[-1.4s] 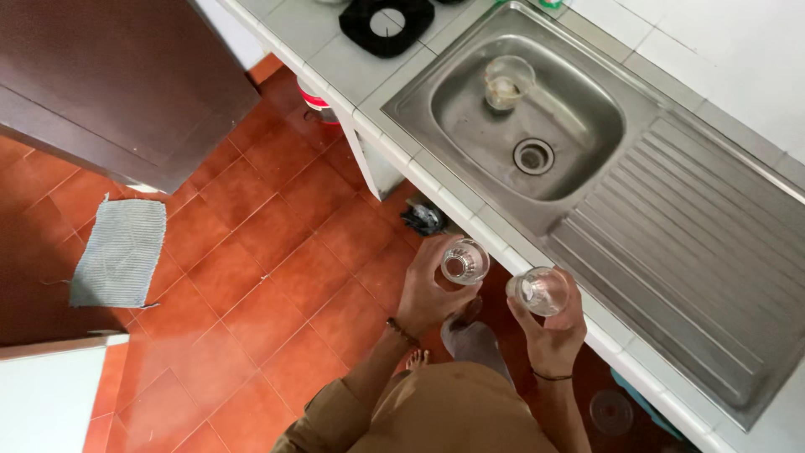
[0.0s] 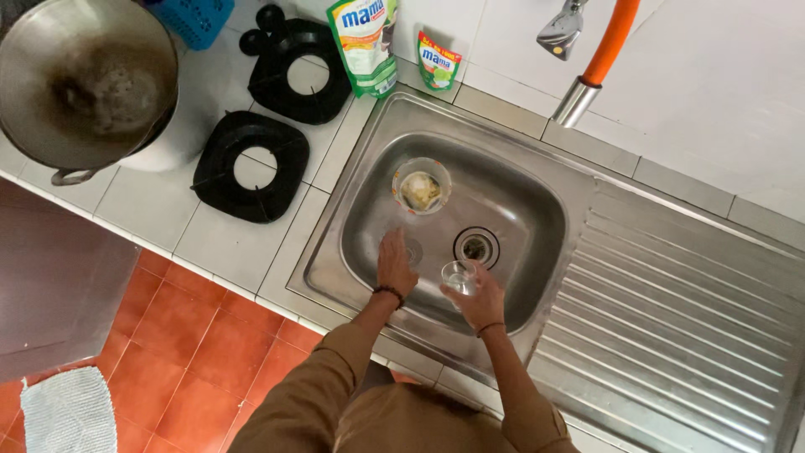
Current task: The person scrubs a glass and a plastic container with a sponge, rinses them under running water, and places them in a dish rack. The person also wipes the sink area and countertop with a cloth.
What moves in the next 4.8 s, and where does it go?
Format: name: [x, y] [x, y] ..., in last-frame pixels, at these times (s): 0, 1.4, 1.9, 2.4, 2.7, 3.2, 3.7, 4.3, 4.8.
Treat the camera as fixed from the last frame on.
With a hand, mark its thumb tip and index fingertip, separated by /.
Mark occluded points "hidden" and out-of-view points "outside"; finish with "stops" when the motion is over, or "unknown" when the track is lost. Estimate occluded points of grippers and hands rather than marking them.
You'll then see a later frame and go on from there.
clear drinking glass: [460, 278] [369, 237] [438, 248] [470, 247] [480, 241] [481, 243] [484, 250] stops
yellow-green sponge: [421, 190] [423, 185] [469, 235] [473, 254] [478, 247] [482, 253] [485, 260] stops
left hand: [413, 267]/[403, 224] [353, 226]/[360, 223] [427, 220]/[439, 218] [473, 232]/[464, 216] [483, 221]/[477, 209] [489, 232]/[490, 227] [493, 235]/[488, 235] [490, 241]/[490, 238] [487, 244]/[489, 235]
right hand: [443, 287]/[465, 262] [419, 181]/[425, 171] [461, 256]/[469, 242] [488, 256]/[474, 233] [490, 252]/[479, 230] [497, 253]/[482, 234] [479, 270]/[481, 243] [507, 258]/[493, 240] [512, 252]/[494, 239]

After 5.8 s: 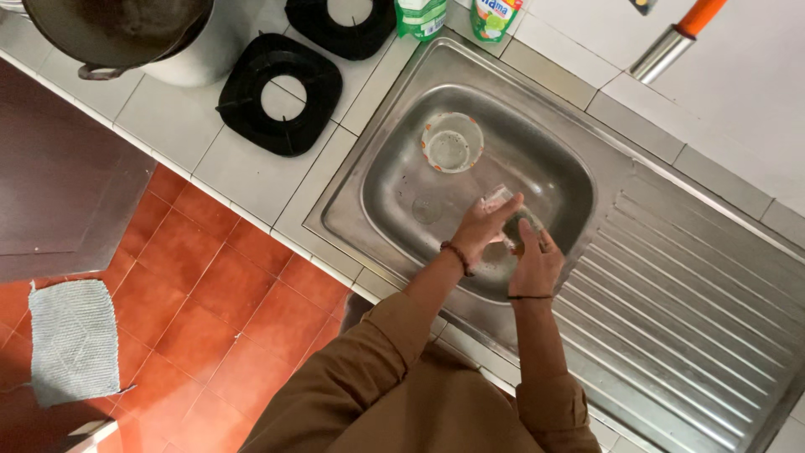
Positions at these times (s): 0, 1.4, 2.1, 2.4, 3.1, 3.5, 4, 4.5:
clear drinking glass: [428, 209] [457, 218] [480, 207] [513, 210] [501, 211] [500, 205] [521, 213] [532, 207]
clear drinking glass: [507, 214] [480, 248] stops
yellow-green sponge: [518, 232] [519, 176] [486, 216] [505, 216] [507, 218] [501, 215] [504, 221] [520, 211]
left hand: [512, 201]/[502, 198] [462, 201]/[468, 182] [485, 178]/[481, 177] [514, 184]/[512, 176] [512, 190]/[519, 185] [510, 186]/[521, 179] [517, 195]/[522, 197] [538, 186]/[537, 190]
right hand: [522, 224]/[519, 220] [522, 201]/[527, 176] [480, 228]/[476, 214] [510, 220]/[505, 198] [522, 217]/[508, 194] [529, 215]/[517, 191] [491, 224]/[502, 197] [500, 223]/[524, 192]

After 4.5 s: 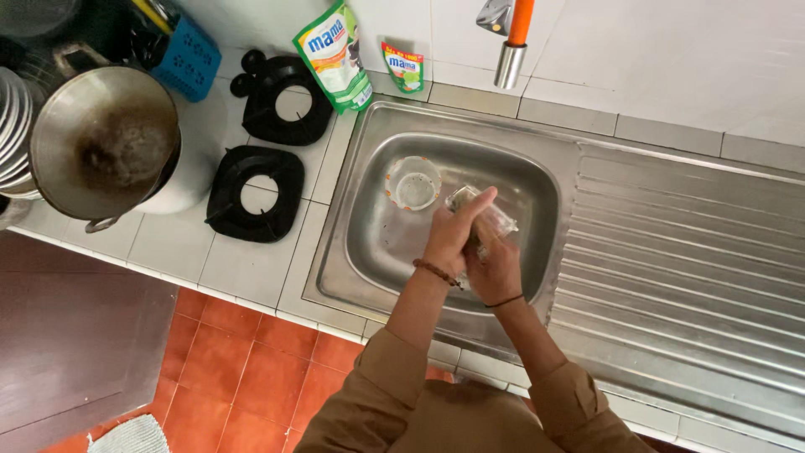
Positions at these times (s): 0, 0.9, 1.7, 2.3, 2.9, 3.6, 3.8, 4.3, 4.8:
clear drinking glass: [483, 213] [472, 218] [445, 244] [446, 241] [485, 178] [477, 154] [489, 172] [501, 179] [501, 169]
yellow-green sponge: [475, 220] [479, 227] [493, 277] stops
left hand: [484, 194]/[487, 197] [466, 198]/[483, 207] [434, 220]/[448, 231] [431, 216]/[451, 230] [476, 150]/[487, 160] [502, 174]/[497, 145] [509, 178]/[509, 157] [494, 135]/[506, 161] [481, 127]/[501, 137]
right hand: [465, 237]/[475, 203] [466, 226]/[469, 206] [507, 166]/[502, 165] [492, 20]/[507, 30] [483, 66]/[528, 70] [506, 127]/[477, 138] [500, 143]/[481, 148] [505, 159]/[487, 158] [530, 144]/[496, 159]

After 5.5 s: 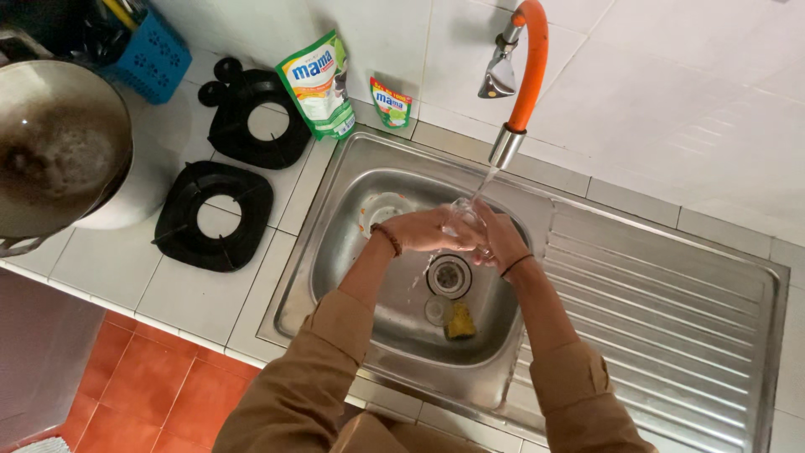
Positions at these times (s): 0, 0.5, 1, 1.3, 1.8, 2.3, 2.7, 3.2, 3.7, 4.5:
clear drinking glass: [465, 224] [469, 225] [468, 231] [482, 224] [479, 224] [472, 220] [474, 220] [480, 223] stops
left hand: [472, 249]/[482, 243] [460, 182]/[464, 190] [471, 190]/[463, 190] [468, 189]/[461, 183] [488, 229]/[473, 185] [487, 216]/[469, 186] [486, 214]/[465, 175] [492, 217]/[477, 182] [505, 250]/[488, 251] [495, 242]/[491, 245]
right hand: [480, 197]/[467, 230] [483, 199]/[460, 217] [477, 207]/[454, 218] [501, 209]/[469, 217] [507, 206]/[472, 217] [503, 212]/[477, 211] [502, 216]/[478, 216] [505, 210]/[475, 225] [507, 212]/[485, 223] [503, 210]/[481, 221]

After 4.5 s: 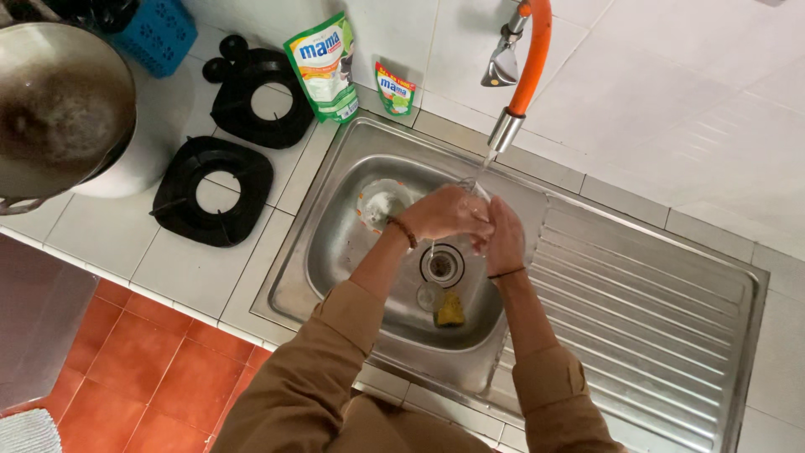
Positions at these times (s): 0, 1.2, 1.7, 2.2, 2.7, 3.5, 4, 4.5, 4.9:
clear drinking glass: [475, 208] [466, 246] [488, 255] [452, 293] [452, 283] [434, 270] [394, 256] [347, 239] outside
left hand: [488, 227]/[484, 230] [451, 207]/[455, 202] [422, 239]/[420, 239] [393, 258]/[391, 259] [406, 260]/[407, 259] [422, 253]/[425, 259] [352, 293]/[369, 282] [159, 281]/[194, 256] outside
right hand: [498, 198]/[476, 209] [482, 203]/[446, 217] [507, 223]/[464, 239] [431, 291]/[442, 271] [422, 276]/[454, 268] [420, 280]/[441, 252] [472, 260]/[523, 244] [334, 208]/[350, 208] outside

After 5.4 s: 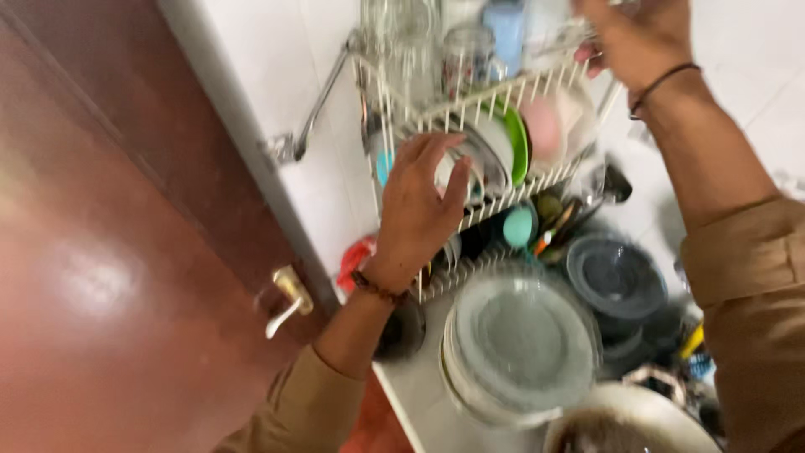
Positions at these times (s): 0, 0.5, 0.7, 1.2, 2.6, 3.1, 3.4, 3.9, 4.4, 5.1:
clear drinking glass: [572, 31] [563, 29] [558, 27] [546, 24] hidden hidden hidden hidden hidden hidden
left hand: [466, 168]/[460, 141] [477, 149]/[471, 100] [477, 148]/[469, 95] [482, 148]/[472, 90] [548, 190]/[545, 144] outside outside outside outside outside
right hand: [580, 5]/[589, 19] [528, 41]/[569, 21] [528, 35]/outside [520, 32]/outside [543, 60]/[573, 24] outside outside outside outside outside

